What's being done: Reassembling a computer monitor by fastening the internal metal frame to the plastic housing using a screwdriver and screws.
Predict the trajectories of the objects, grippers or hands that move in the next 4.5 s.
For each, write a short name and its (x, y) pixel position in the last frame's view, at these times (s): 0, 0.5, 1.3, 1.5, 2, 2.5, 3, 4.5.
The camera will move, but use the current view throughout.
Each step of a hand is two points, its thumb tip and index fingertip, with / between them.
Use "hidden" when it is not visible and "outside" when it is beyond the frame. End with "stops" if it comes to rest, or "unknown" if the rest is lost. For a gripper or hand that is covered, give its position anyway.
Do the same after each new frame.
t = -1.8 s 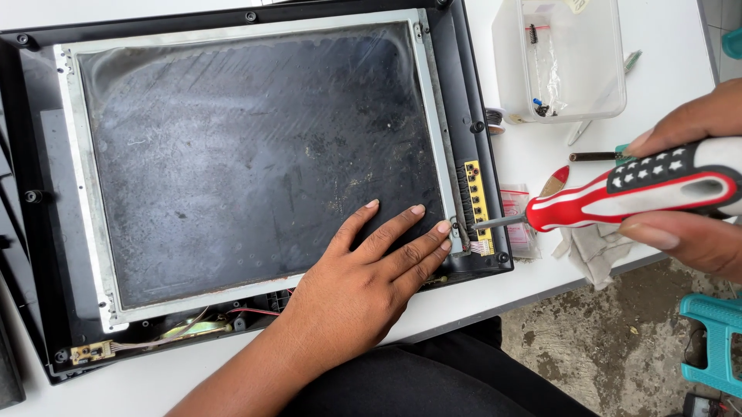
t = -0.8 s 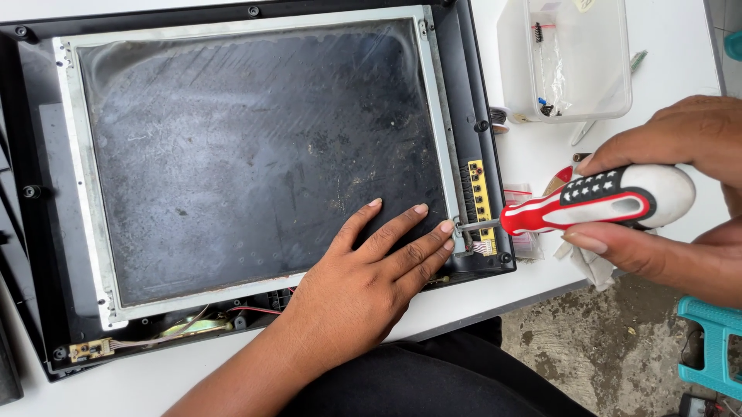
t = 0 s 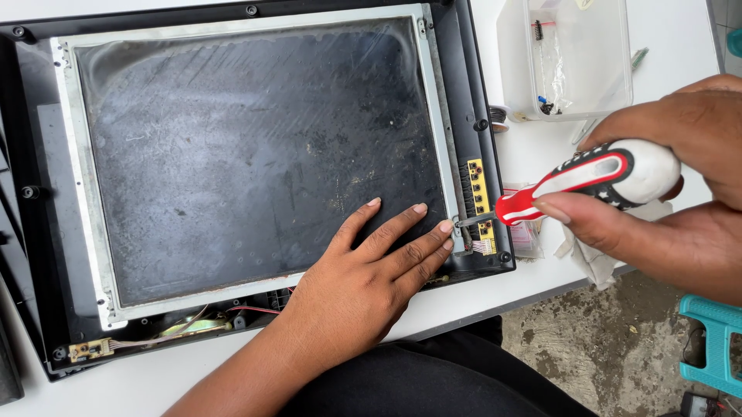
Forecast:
stars-and-stripes screwdriver: (568, 189) (553, 199) (548, 218) (551, 187) (558, 219) (527, 171) (545, 163) (590, 178)
left hand: (416, 277)/(451, 244) (415, 279)/(450, 243) (414, 274)/(451, 242) (417, 275)/(452, 242) (408, 261)/(436, 219) (401, 266)/(430, 246) (415, 273)/(431, 248) (393, 262)/(417, 243)
right hand: (550, 225)/(591, 152) (571, 265)/(566, 152) (547, 276)/(590, 168) (536, 226)/(555, 118) (534, 246)/(524, 177) (449, 192)/(517, 170) (466, 179)/(526, 169) (548, 151)/(558, 158)

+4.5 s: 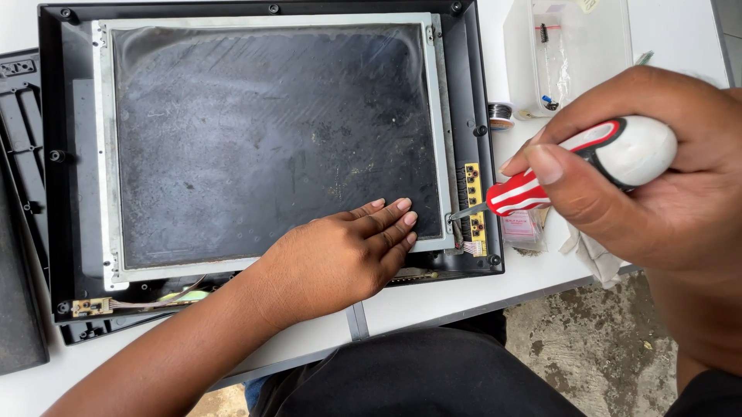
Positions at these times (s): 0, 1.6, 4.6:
stars-and-stripes screwdriver: (568, 170) (386, 189) (44, 280)
left hand: (388, 252)/(413, 235) (124, 304)/(58, 287) (123, 290)/(81, 281)
right hand: (530, 143)/(541, 152) (391, 165)/(390, 143) (62, 296)/(11, 241)

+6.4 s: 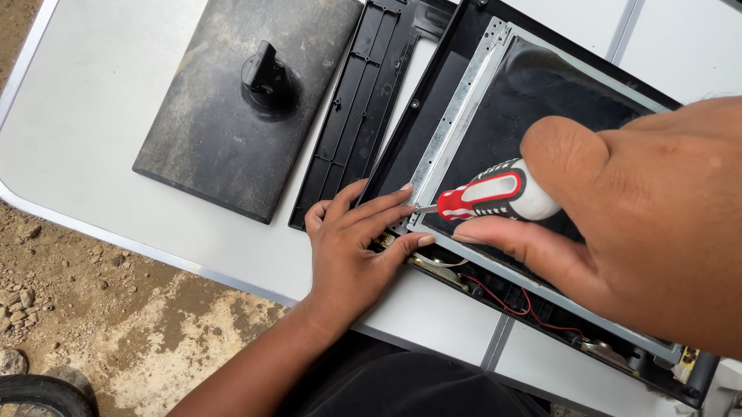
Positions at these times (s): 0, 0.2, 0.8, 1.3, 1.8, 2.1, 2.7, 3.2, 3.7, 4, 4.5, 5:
stars-and-stripes screwdriver: hidden (507, 188) (492, 194) (487, 187) (494, 186) (507, 181) (501, 196) (503, 196) (513, 191) (515, 200) (512, 199) (492, 205)
left hand: (428, 239)/(412, 210) (429, 238)/(414, 209) (428, 238)/(413, 209) (428, 238)/(413, 207) (427, 236)/(412, 207) (429, 238)/(415, 209) (402, 206)/(418, 206) (408, 207)/(412, 206) (431, 254)/(424, 207) (424, 243)/(417, 218) (427, 243)/(416, 215) (426, 237)/(416, 215)

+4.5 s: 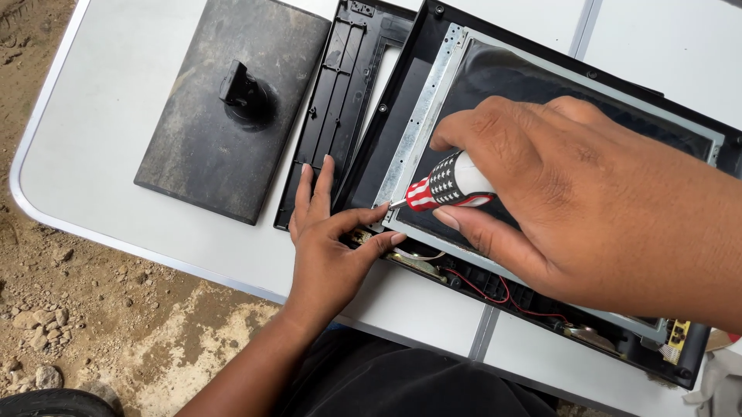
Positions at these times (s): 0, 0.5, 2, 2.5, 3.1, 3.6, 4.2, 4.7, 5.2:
stars-and-stripes screwdriver: (444, 183) (430, 191) (440, 148) (425, 157) (433, 163) (432, 166) (436, 163) (429, 164) (454, 181)
left hand: (399, 239)/(389, 213) (399, 233)/(390, 213) (397, 233)/(388, 213) (398, 232)/(387, 215) (399, 232)/(388, 215) (400, 231)/(389, 215) (400, 233)/(388, 215) (401, 231)/(390, 213) (392, 229)/(363, 190)
right hand: (447, 222)/(443, 147) (445, 213)/(461, 157) (420, 169)/(539, 120) (414, 194)/(496, 131) (418, 192)/(511, 119) (430, 196)/(492, 123) (431, 202)/(492, 131) (408, 184)/(494, 146) (464, 211)/(467, 151)

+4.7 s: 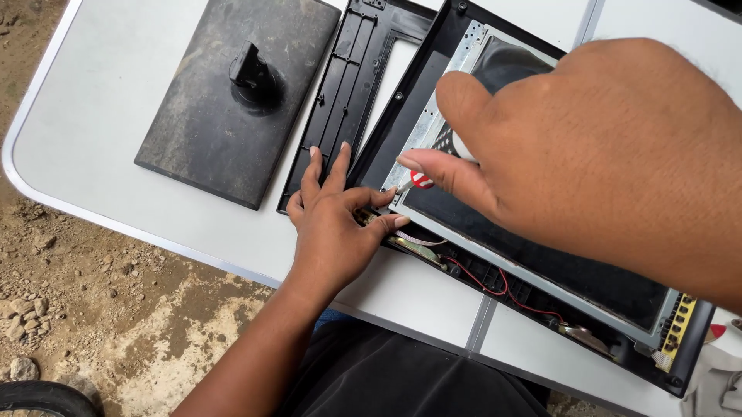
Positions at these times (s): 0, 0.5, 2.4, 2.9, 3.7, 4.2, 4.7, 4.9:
stars-and-stripes screwdriver: (442, 145) (465, 164) (573, 148) (650, 193) outside (725, 257) (720, 264) (715, 290)
open monitor (LCD panel in black housing): (553, 191) (553, 191) (549, 186) (574, 194) (537, 169) (535, 175) (536, 169) (535, 169)
left hand: (404, 218)/(393, 201) (397, 215)/(369, 175) (398, 205)/(363, 195) (396, 196)/(362, 196) (387, 164)/(367, 155) (437, 87)/(432, 84) (420, 113)/(433, 79) (415, 114)/(432, 77)
right hand: (420, 165)/(507, 129) (474, 194)/(479, 135) (622, 132)/(615, 133) unknown

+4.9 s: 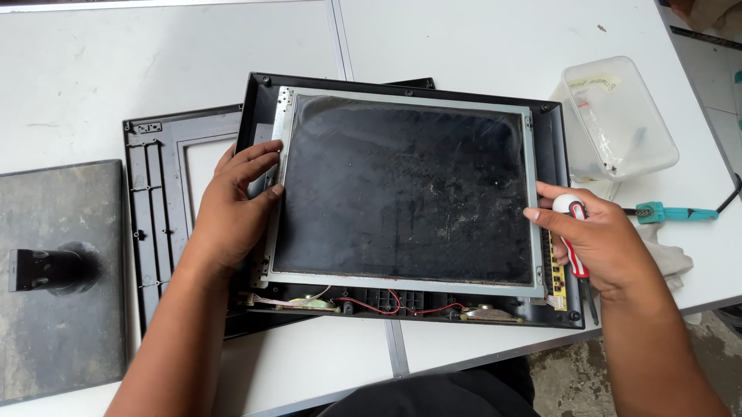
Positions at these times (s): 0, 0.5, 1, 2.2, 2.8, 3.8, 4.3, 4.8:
stars-and-stripes screwdriver: (574, 246) (576, 250) (610, 226) (591, 218) (557, 161) (578, 197) (579, 200) (563, 174)
left hand: (276, 190)/(281, 156) (268, 188)/(283, 157) (247, 174)/(234, 142) (256, 144)/(235, 163) (309, 140)/(286, 113) (294, 143)/(293, 115) stops
right hand: (531, 213)/(534, 186) (536, 212)/(533, 187) (568, 206)/(574, 203) (564, 215)/(565, 210) (520, 152)/(529, 150) (543, 161)/(534, 148) (543, 162)/(534, 150) (523, 168)/(526, 149)

